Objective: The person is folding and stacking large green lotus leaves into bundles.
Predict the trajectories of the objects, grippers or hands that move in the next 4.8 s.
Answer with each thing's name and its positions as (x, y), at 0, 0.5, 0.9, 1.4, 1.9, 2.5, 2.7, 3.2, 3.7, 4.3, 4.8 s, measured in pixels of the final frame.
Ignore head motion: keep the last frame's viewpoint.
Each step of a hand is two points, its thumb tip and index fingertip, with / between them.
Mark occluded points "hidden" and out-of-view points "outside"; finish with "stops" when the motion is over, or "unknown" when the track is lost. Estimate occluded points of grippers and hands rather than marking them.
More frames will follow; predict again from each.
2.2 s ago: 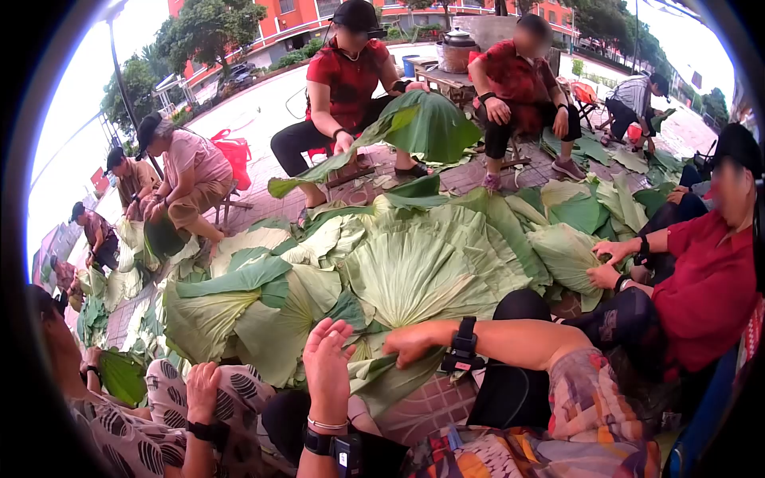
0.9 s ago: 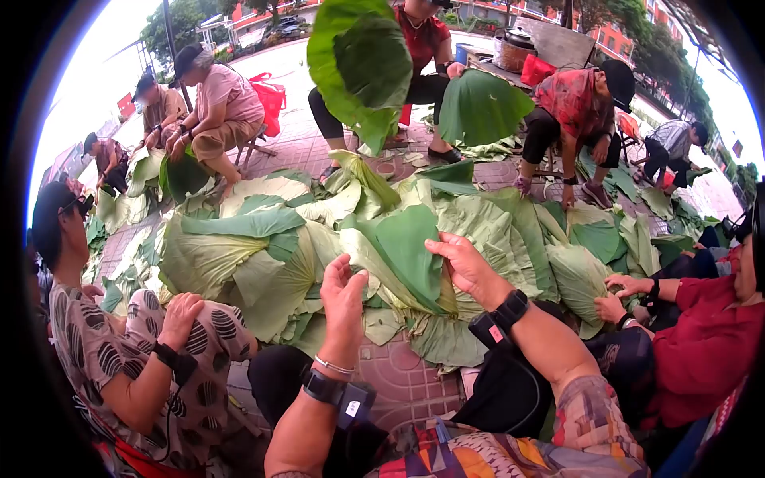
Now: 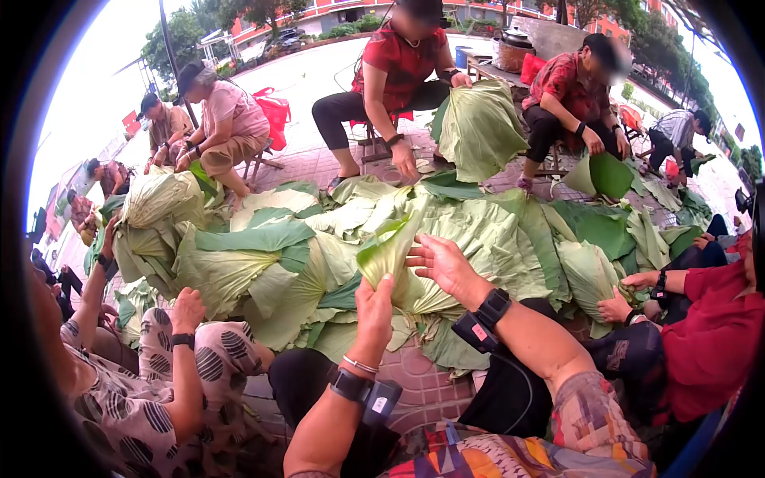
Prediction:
pale folded lotus leaf: (390, 249) (365, 261) (333, 256) (363, 290) (322, 273) (308, 271) (306, 272) (306, 275) (317, 276) stops
ribbed green lotus leaf: (469, 245) (469, 245) (469, 245) (469, 245) (469, 245) (469, 245) (405, 238) (387, 257) (448, 191) (440, 208) (392, 189)
left hand: (389, 272)/(391, 260) (353, 271)/(348, 256) (329, 262)/(322, 250) (332, 270)/(333, 259) (319, 271)/(313, 269) (309, 285)/(301, 275) (299, 278)/(298, 272) (303, 276)/(298, 275) (309, 273)/(302, 271) (301, 275)/(297, 274) (308, 278)/(304, 271)
right hand: (423, 233)/(413, 238) (417, 245)/(411, 240) (441, 218)/(432, 225) (427, 246)/(425, 246) (425, 314)/(421, 303) (416, 304)/(408, 285) (404, 292)/(410, 285) (437, 225)/(445, 220) (473, 169)/(476, 173) (478, 178)/(483, 180) (429, 198)/(432, 187)

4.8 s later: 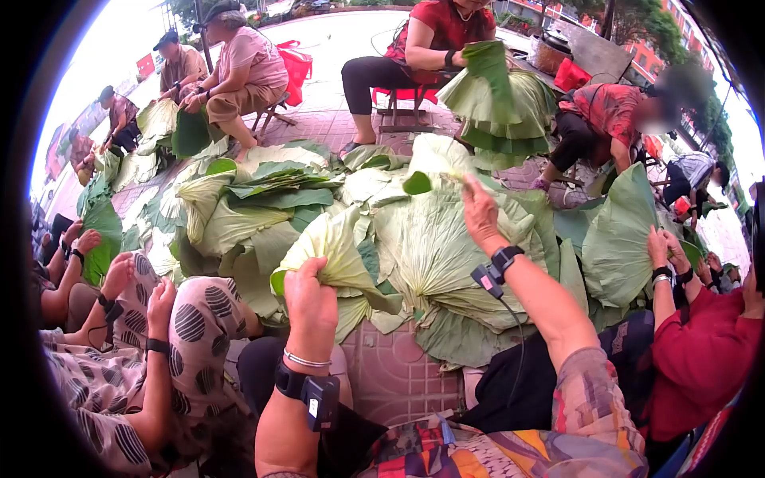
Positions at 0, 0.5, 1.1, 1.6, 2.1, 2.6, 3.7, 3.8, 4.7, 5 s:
pale folded lotus leaf: (332, 256) (334, 252) (337, 251) (330, 252) (323, 254) (266, 270) (285, 277) (287, 270) (294, 269) (296, 268)
ribbed green lotus leaf: (440, 170) (399, 171) (399, 171) hidden hidden hidden hidden hidden hidden hidden
large floppy green lotus leaf: (433, 249) (433, 249) (433, 249) (433, 227) (513, 181) (466, 253) (473, 256) (475, 255) (469, 273) (518, 231)
left hand: (321, 254)/(316, 245) (327, 272)/(324, 256) (327, 260)/(324, 246) (328, 260)/(328, 248) (314, 254)/(309, 247) (299, 268)/(295, 266) (301, 268)/(296, 262) (309, 277)/(301, 256) (307, 272)/(297, 256) (298, 261)/(293, 263)
right hand: (462, 184)/(466, 173) (420, 291)/(428, 264) (418, 296)/(419, 270) (430, 268)/(430, 258) (550, 171)/(553, 164) (583, 219)/(562, 195) (523, 224)/(521, 214) (521, 219)/(518, 216) (517, 219)/(507, 212) (534, 212)/(536, 200)

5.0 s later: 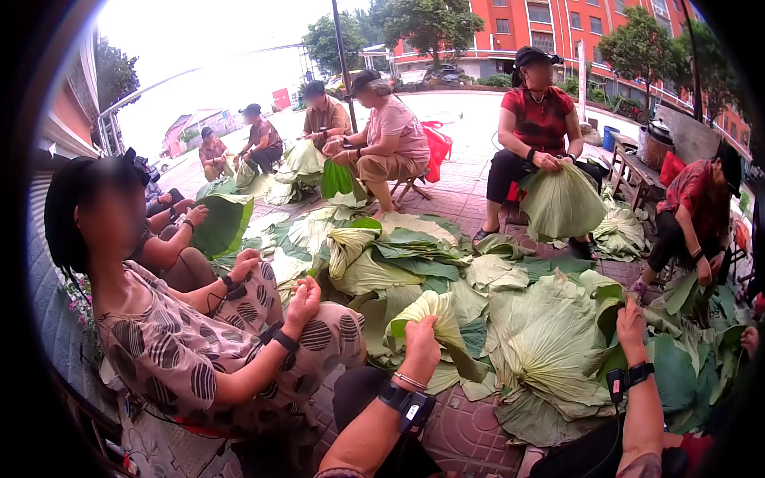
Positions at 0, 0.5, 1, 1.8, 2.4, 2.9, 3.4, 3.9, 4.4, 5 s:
pale folded lotus leaf: (433, 319) (421, 321) (433, 324) (436, 324) (404, 316) (432, 320) (424, 313) (433, 319) (432, 315) (441, 324)
large floppy green lotus leaf: (604, 320) (537, 360) (598, 325) (558, 345) (533, 353) (592, 349) (517, 371) (585, 345) (543, 359) (599, 312)
right hand: (622, 309)/(625, 299) (606, 325)/(594, 319) (616, 311)/(618, 299) (604, 316)/(605, 311) (601, 314)/(588, 305) (608, 313)/(611, 307) (584, 333)/(571, 326) (608, 314)/(611, 310) (595, 327)/(582, 319) (605, 321)/(607, 315)

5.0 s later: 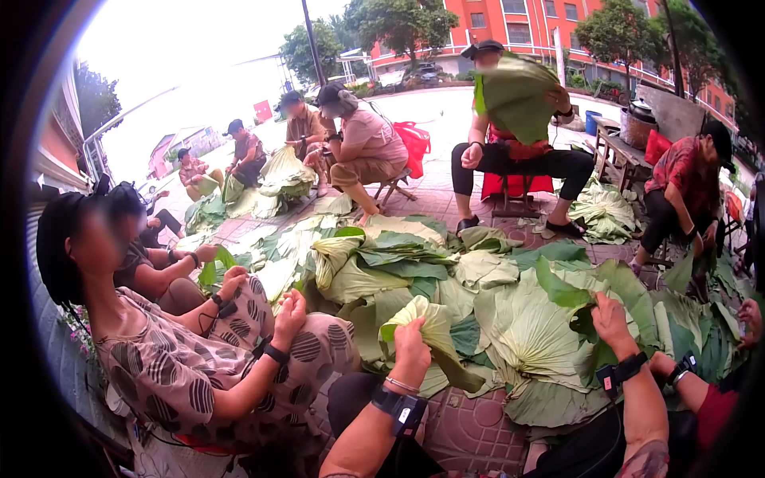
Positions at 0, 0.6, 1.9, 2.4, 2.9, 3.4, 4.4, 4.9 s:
pale folded lotus leaf: (424, 325) (424, 324) (435, 321) (405, 318) (418, 323) stops
large floppy green lotus leaf: (576, 305) (543, 340) (527, 345) (502, 357) (557, 331) (510, 370) (529, 340) (574, 313)
right hand: (594, 309)/(596, 303) (574, 313)/(568, 313) (571, 321)/(574, 317) (584, 307)/(570, 305) (583, 309)/(589, 309) (578, 306)/(565, 300) (582, 307)/(572, 302) (591, 306)/(592, 301)

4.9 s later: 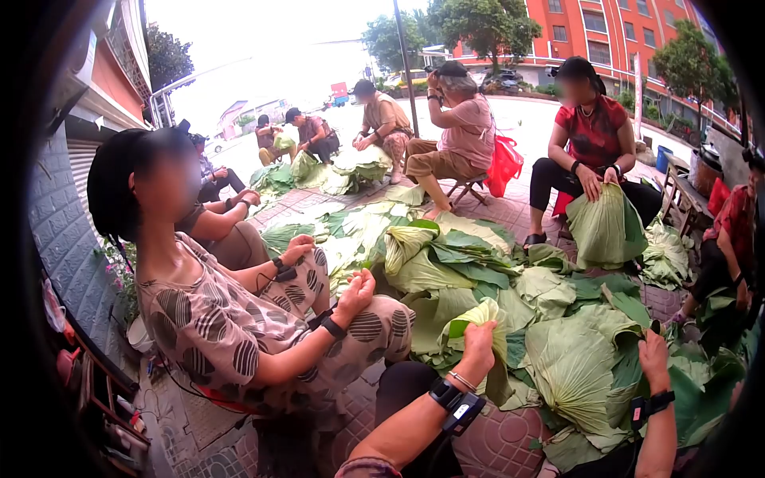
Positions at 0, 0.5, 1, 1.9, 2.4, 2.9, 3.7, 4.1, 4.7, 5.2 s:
pale folded lotus leaf: (483, 325) (483, 322) (480, 322) (490, 324) (490, 323) (500, 326) (495, 326) (492, 323) (495, 326) (485, 316)
large floppy green lotus leaf: (624, 347) (581, 365) (620, 356) (642, 357) (567, 397) (623, 353) (612, 359) (592, 381) (614, 361) (564, 385)
right hand: (640, 342)/(642, 338) (640, 333)/(630, 324) (636, 345)/(641, 341) (641, 342)/(647, 343) (636, 343)/(626, 335) (632, 346)/(638, 346) (639, 343)/(643, 342) (628, 359)/(619, 357) (642, 341)/(646, 339) (647, 345)/(634, 334)

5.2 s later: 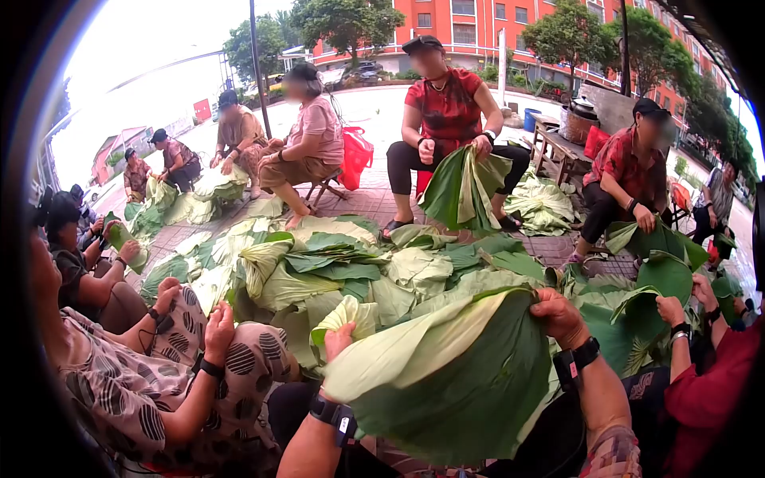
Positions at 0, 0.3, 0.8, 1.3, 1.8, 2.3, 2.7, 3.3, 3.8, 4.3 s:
large floppy green lotus leaf: (448, 370) (479, 356) (506, 335) (461, 375) (514, 324) (459, 368) (494, 327) (465, 365) (491, 338) (490, 350)
right hand: (532, 308)/(513, 300) (516, 313)/(509, 311) (516, 319)/(522, 315) (513, 314)/(502, 311) (522, 309)/(527, 307) (514, 307)/(500, 302) (521, 307)/(531, 306) (518, 309)/(507, 307) (515, 327)/(520, 320) (524, 305)/(515, 300)

